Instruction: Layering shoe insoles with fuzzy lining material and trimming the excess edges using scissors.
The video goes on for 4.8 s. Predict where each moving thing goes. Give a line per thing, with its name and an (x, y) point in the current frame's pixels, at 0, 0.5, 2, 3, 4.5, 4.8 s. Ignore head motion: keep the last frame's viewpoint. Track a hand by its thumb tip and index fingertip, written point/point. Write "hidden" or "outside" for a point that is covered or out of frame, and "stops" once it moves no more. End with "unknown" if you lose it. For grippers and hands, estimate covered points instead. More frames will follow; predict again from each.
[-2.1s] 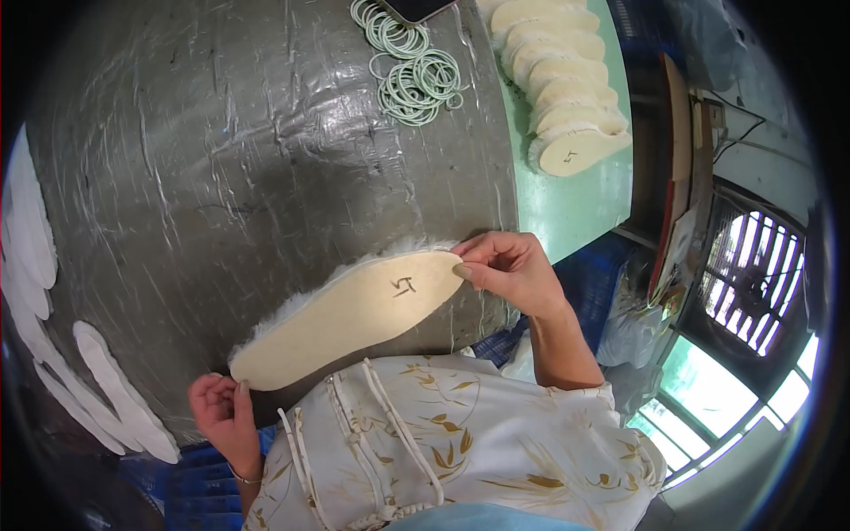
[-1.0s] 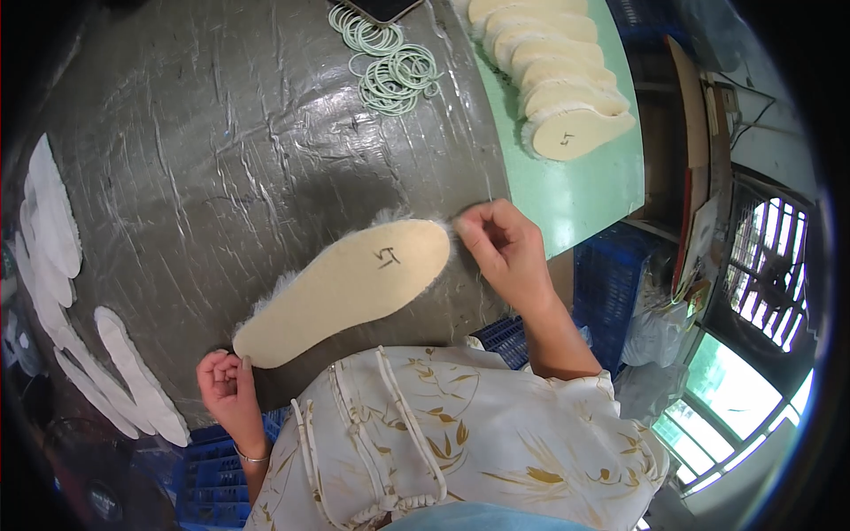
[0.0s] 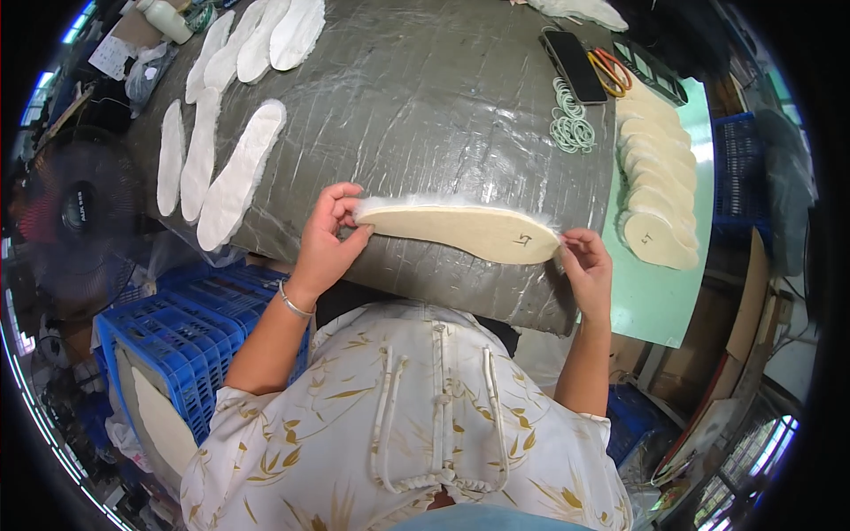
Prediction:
cream foam insole: (460, 231) (450, 230) (417, 240) (392, 219) (382, 264) (396, 217)
white fuzzy lining: (454, 203) (445, 210) (417, 230) (400, 182) (412, 258) (397, 251)
left hand: (371, 230)/(360, 189) (379, 217)/(378, 168) (345, 248)/(344, 230) (398, 282)/(358, 205) (441, 169)/(480, 193) (447, 152)/(454, 184)
right hand: (561, 249)/(566, 235) (493, 248)/(503, 190) (501, 251)/(501, 236) (399, 226)/(413, 211) (463, 198)/(466, 184) (461, 188)/(459, 180)

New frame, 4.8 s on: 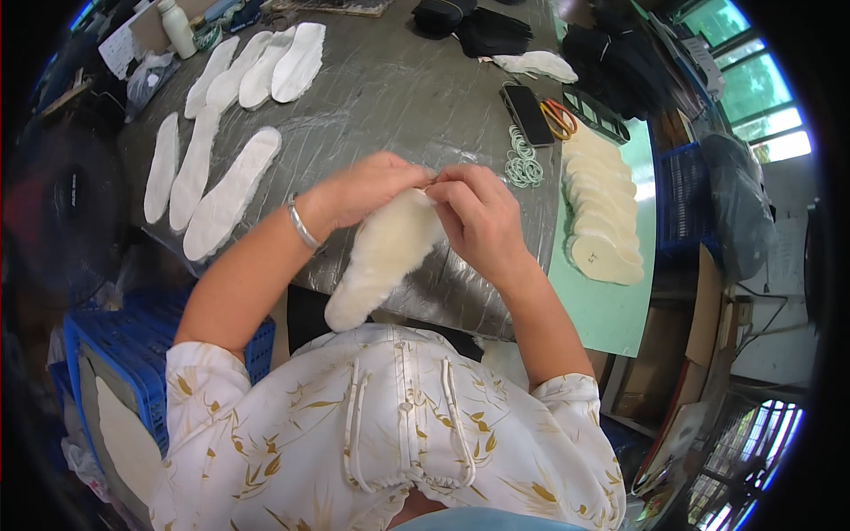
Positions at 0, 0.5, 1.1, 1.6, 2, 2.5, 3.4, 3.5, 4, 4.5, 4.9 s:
cream foam insole: (381, 231) (390, 197) (405, 202) (384, 209) (431, 248) (432, 261) (439, 271) (435, 270) (432, 288) (493, 254) (495, 256)
white fuzzy lining: (385, 255) (383, 262) (386, 267) (365, 290) (404, 295) (416, 302) (428, 312) (426, 320) (426, 315) stops
left hand: (428, 177)/(432, 203) (388, 133)/(398, 157) (392, 172)/(406, 182) (380, 155)/(395, 156) (429, 213)/(464, 223) (453, 197)/(491, 242) (463, 227)/(484, 270) (459, 221)/(477, 268) (473, 245)/(484, 285) (482, 267)/(492, 296) (481, 261)/(494, 297)
right hand: (438, 204)/(439, 195) (420, 295)/(413, 283) (419, 311)/(408, 305) (421, 332)/(411, 329) (473, 271)/(475, 261) (508, 313)/(514, 248) (484, 323)/(486, 264) (468, 359)/(472, 277) (497, 314)/(474, 296) (496, 307)/(480, 285) (493, 305)/(478, 279)

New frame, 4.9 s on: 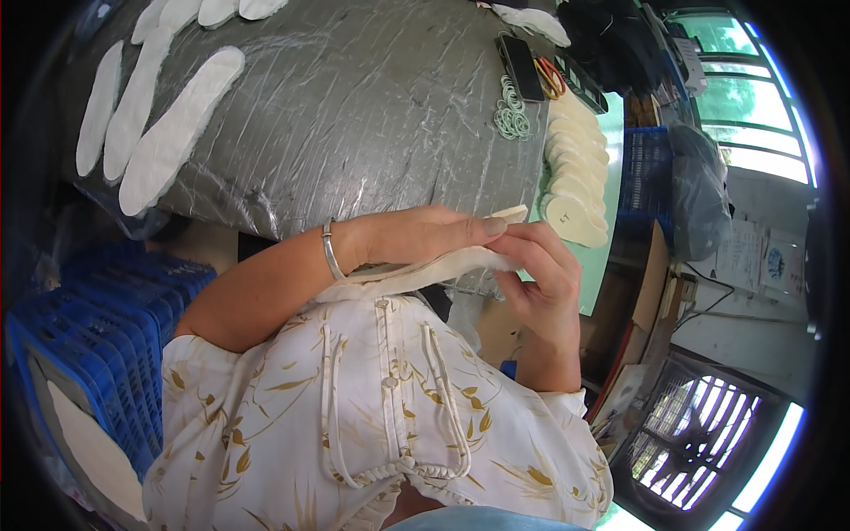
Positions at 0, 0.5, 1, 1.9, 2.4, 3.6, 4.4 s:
cream foam insole: (505, 215) (465, 233) (468, 238) (480, 245) (479, 209) (455, 133) (444, 123)
white fuzzy lining: (425, 272) (480, 263) (481, 257) (495, 260) (485, 233) (440, 172) (431, 164)
left hand: (499, 222)/(492, 258) (462, 283)/(481, 258) (461, 276)/(475, 257) (481, 267)/(495, 240) (443, 222)/(465, 203) (374, 138)/(400, 101) (390, 156)/(402, 113)
right hand: (496, 267)/(492, 241) (503, 279)/(512, 242) (523, 251)/(529, 241) (515, 260)/(526, 246) (517, 253)/(546, 228) (508, 226)/(533, 204) (490, 180)/(517, 186)

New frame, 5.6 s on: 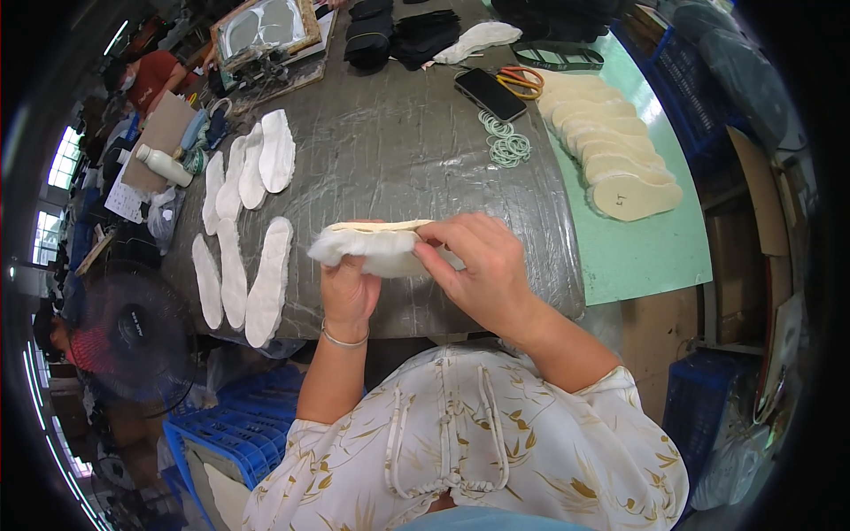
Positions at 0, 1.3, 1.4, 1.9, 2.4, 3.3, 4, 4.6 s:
cream foam insole: (379, 226) (388, 212) (387, 214) (391, 225) (380, 220) (445, 241) (414, 223) (382, 206)
white fuzzy lining: (375, 250) (391, 246) (392, 247) (387, 250) (389, 254) (459, 249) (418, 240) (382, 238)
left hand: (354, 254)/(357, 223) (369, 240)/(368, 220) (372, 243)/(369, 223) (380, 241)/(379, 221) (378, 250)/(371, 231) (447, 248)/(447, 209) (383, 237)/(397, 217) (354, 250)/(363, 215)
right hand: (422, 248)/(429, 239) (417, 228)/(428, 212) (416, 232)/(424, 219) (422, 251)/(423, 242) (423, 234)/(423, 223) (472, 194)/(466, 194) (457, 213)/(461, 173) (430, 245)/(435, 233)

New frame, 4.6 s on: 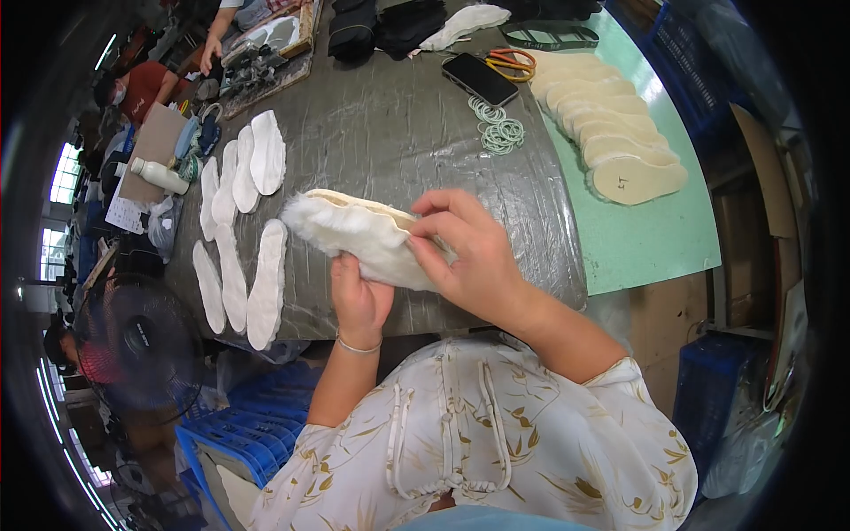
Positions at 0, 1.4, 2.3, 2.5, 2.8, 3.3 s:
cream foam insole: (365, 206) (433, 242) (399, 248) (402, 248) (403, 244) (416, 222)
white fuzzy lining: (368, 239) (434, 258) (417, 241) (416, 242) (412, 236) (427, 241)
left hand: (342, 252)/(350, 215) (394, 269)/(399, 251) (421, 268)/(420, 218) (434, 273)/(425, 223) (426, 259)/(424, 221) (433, 279)/(429, 228)
right hand: (415, 245)/(419, 233) (480, 246)/(476, 230) (440, 241)/(422, 232) (438, 240)/(420, 232) (449, 218)/(439, 207) (439, 188)/(424, 168)

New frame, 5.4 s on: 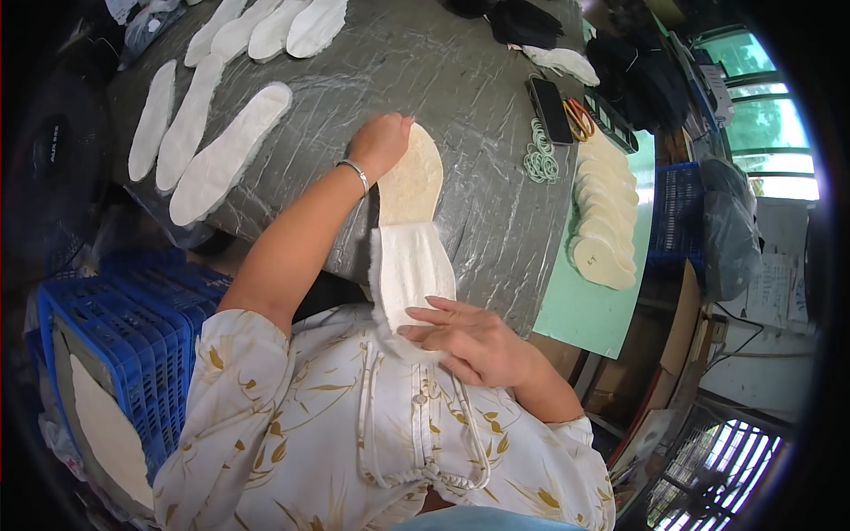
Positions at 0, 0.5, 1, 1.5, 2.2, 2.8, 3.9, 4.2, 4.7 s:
cream foam insole: (408, 190) (452, 208) (485, 199) (497, 239) (504, 255) (510, 259) stops
white fuzzy lining: (410, 279) (456, 250) (489, 246) (503, 269) (509, 275) (516, 276) stops
left hand: (411, 115)/(396, 132) (405, 158)/(455, 203) (450, 292)/(474, 251) (469, 303)/(484, 240) (459, 294)/(477, 257) (459, 293)/(479, 266) (456, 299)/(473, 272) (456, 298)/(473, 274) (451, 298)/(471, 266)
right hand: (439, 350)/(428, 339) (518, 245)/(527, 204) (561, 236)/(576, 206) (585, 261)/(600, 221) (591, 257)/(597, 214) (585, 261)/(591, 253) (581, 261)/(578, 253) (577, 263)/(577, 255) (572, 263)/(573, 255)

